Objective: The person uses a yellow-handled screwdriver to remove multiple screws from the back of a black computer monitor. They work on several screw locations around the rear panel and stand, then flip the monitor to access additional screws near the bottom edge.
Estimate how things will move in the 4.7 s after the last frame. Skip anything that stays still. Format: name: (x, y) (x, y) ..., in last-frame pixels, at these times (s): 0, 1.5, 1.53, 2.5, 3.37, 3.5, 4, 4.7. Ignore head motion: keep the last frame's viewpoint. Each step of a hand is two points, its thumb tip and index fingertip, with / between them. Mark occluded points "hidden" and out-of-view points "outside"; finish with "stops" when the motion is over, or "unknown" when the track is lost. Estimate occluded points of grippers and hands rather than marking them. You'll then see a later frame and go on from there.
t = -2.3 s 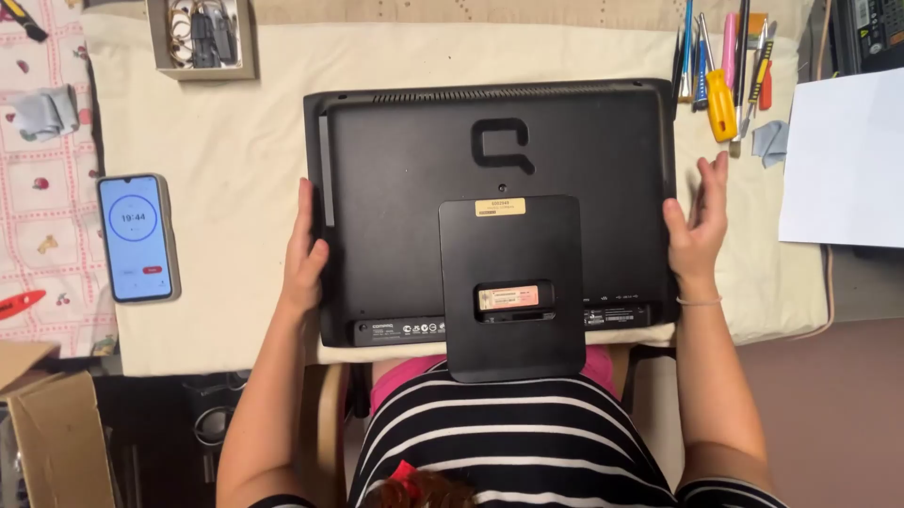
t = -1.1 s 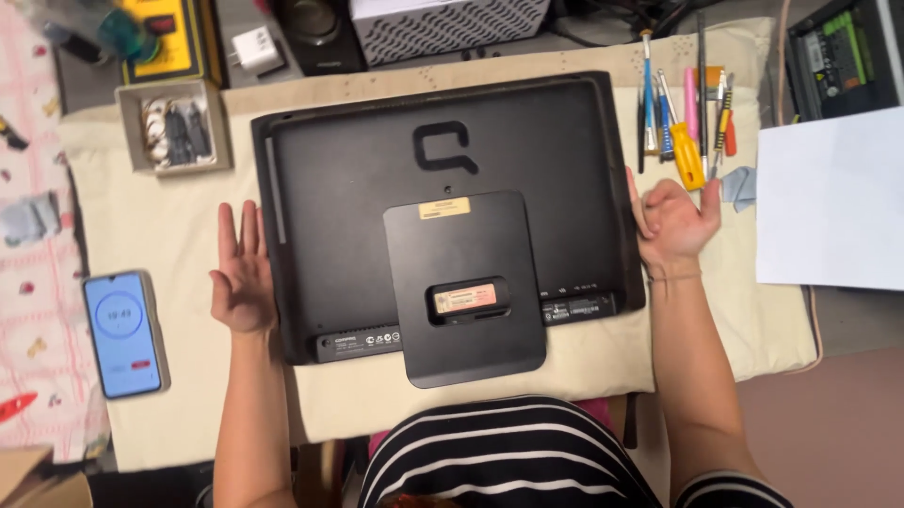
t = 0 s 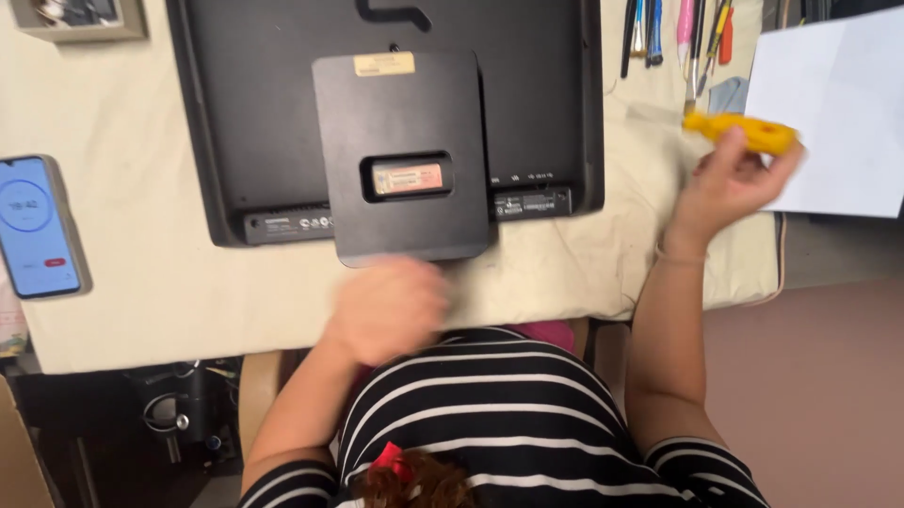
yellow-handled screwdriver: (723, 128) (616, 164) (616, 166) (599, 180) stops
left hand: (426, 329)/(445, 308) (556, 214)/(576, 147) (563, 213)/(581, 144) (536, 198)/(543, 189) (576, 186)/(586, 175) (574, 187)/(588, 178) (578, 183)/(582, 175) (572, 179)/(580, 172)
right hand: (741, 130)/(756, 135) (598, 177)/(622, 140) (596, 182)/(616, 142) (627, 155)/(628, 196) (608, 179)/(656, 190) (614, 195)/(642, 198) (602, 164)/(651, 170) (612, 164)/(655, 169)

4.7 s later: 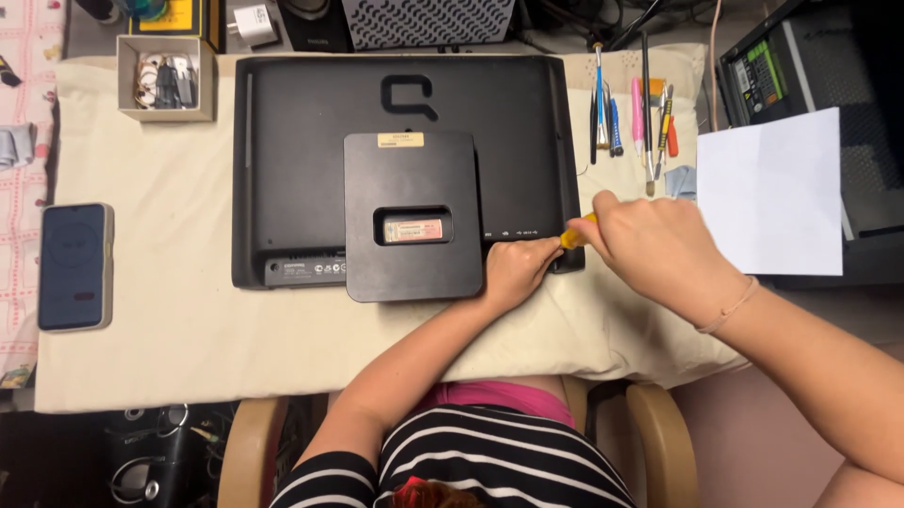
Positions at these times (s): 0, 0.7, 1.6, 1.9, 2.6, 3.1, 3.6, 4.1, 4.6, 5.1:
yellow-handled screwdriver: (575, 234) (584, 236) (579, 244) (581, 237) (577, 245) (577, 228) (588, 220) (588, 232) stops
left hand: (556, 250)/(563, 245) (558, 251)/(560, 249) (554, 252)/(562, 248) (555, 252)/(562, 247) (551, 255)/(559, 247) (543, 246)/(552, 235) (521, 246)/(526, 244) (523, 250)/(528, 248) stops
right hand: (582, 223)/(619, 230) (592, 224)/(614, 223) (609, 250)/(583, 237) (570, 261)/(583, 224) (616, 262)/(555, 203) (597, 235)/(581, 201) (570, 227)/(577, 192) (572, 239)/(596, 202) (613, 235)/(593, 204) (611, 236)/(593, 201)

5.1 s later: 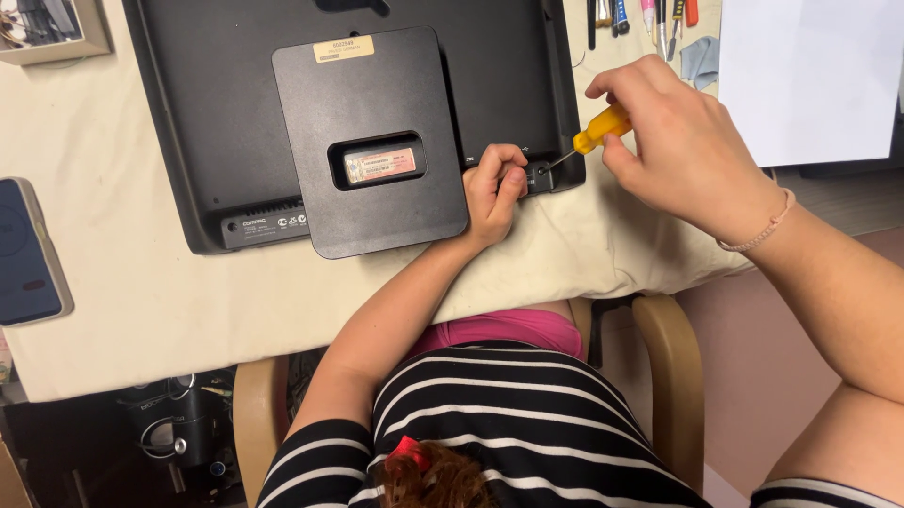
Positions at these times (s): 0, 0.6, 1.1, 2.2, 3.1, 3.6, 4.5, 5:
yellow-handled screwdriver: (599, 130) (586, 158) (579, 147) (581, 145) (595, 145) (605, 128) (698, 151) (691, 174)
left hand: (517, 168)/(522, 167) (544, 167)/(559, 139) (553, 163)/(559, 150) (554, 163)/(561, 157) (548, 163)/(552, 158) (521, 167)/(530, 163) (545, 183)/(542, 166) (527, 187)/(528, 173)
right hand: (622, 140)/(599, 96) (571, 140)/(580, 143) (607, 151)/(559, 126) (586, 152)/(582, 112) (550, 152)/(578, 117) (552, 143)/(553, 157) (633, 155)/(619, 168) (626, 162)/(609, 165)

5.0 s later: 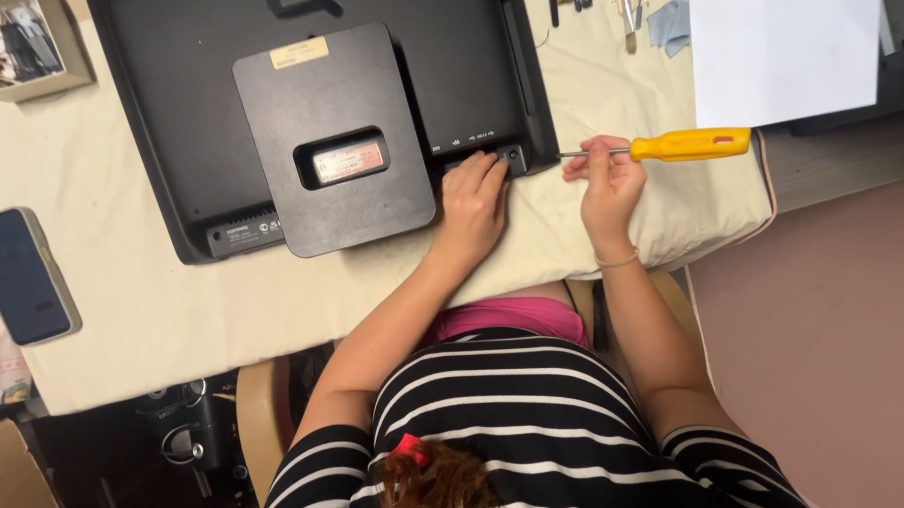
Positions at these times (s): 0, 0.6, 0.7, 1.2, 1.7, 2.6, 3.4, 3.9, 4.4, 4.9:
yellow-handled screwdriver: (670, 147) (599, 160) (599, 154) (579, 135) (580, 129) hidden (574, 102) (578, 91) (585, 124) (633, 131)
left hand: (504, 177)/(504, 163) (494, 188)/(495, 179) (494, 187)/(495, 179) (496, 189)/(494, 178) (500, 190)/(495, 179) (549, 145)/(582, 97) (561, 129)/(571, 75) (558, 141)/(574, 104) (574, 171)/(578, 111) (545, 246)/(540, 235)
right hand: (602, 142)/(586, 147) (535, 146)/(530, 150) (537, 145)/(530, 150) (518, 140)/(524, 149) (523, 135)/(524, 148) (523, 158)/(526, 156) (518, 142)/(563, 104) (511, 151)/(536, 134) (520, 129)/(529, 128) (567, 136)/(560, 142)

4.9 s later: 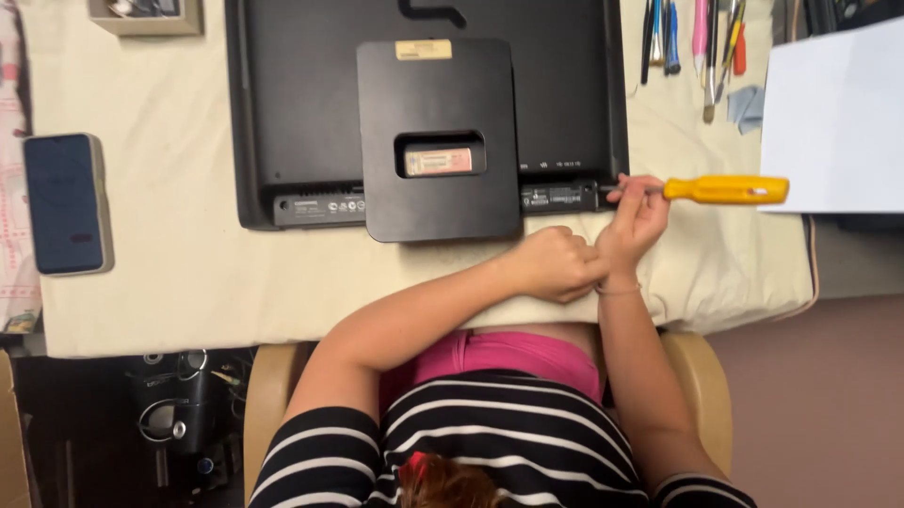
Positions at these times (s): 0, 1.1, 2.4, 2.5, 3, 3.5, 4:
yellow-handled screwdriver: (706, 189) (685, 189) (675, 182) (674, 180) (683, 186) (709, 181) (709, 185)
small black screw: hidden hidden hidden hidden (588, 188) (598, 188) (580, 206)
left hand: (596, 280)/(594, 270) (587, 283)/(581, 274) (587, 281)/(579, 273) (588, 281)/(580, 274) (587, 281)/(579, 273) (583, 229)/(585, 210) (589, 216)/(587, 196)
right hand: (641, 182)/(630, 186) (624, 180)/(614, 186) (619, 179)/(610, 185) (617, 179)/(610, 184) (622, 181)/(613, 183) (643, 178)/(630, 188) (636, 187)/(622, 200)

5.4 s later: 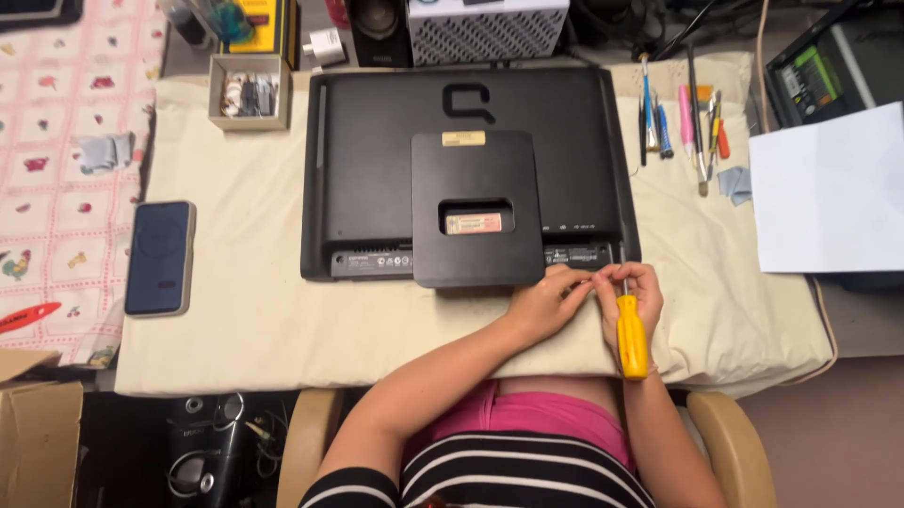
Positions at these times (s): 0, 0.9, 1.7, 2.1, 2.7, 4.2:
yellow-handled screwdriver: (630, 325) (717, 276) (499, 165) (322, 204) (326, 190) (277, 218)
left hand: (588, 287)/(592, 278) (567, 328)/(571, 325) (285, 257)/(289, 249) (324, 253)/(295, 243) (319, 257)/(294, 240) (331, 246)/(330, 267)
right hand: (599, 273)/(619, 276) (701, 227)/(692, 230) (479, 173)/(490, 166) (293, 226)/(302, 217) (314, 196)/(321, 161) (234, 242)/(248, 216)

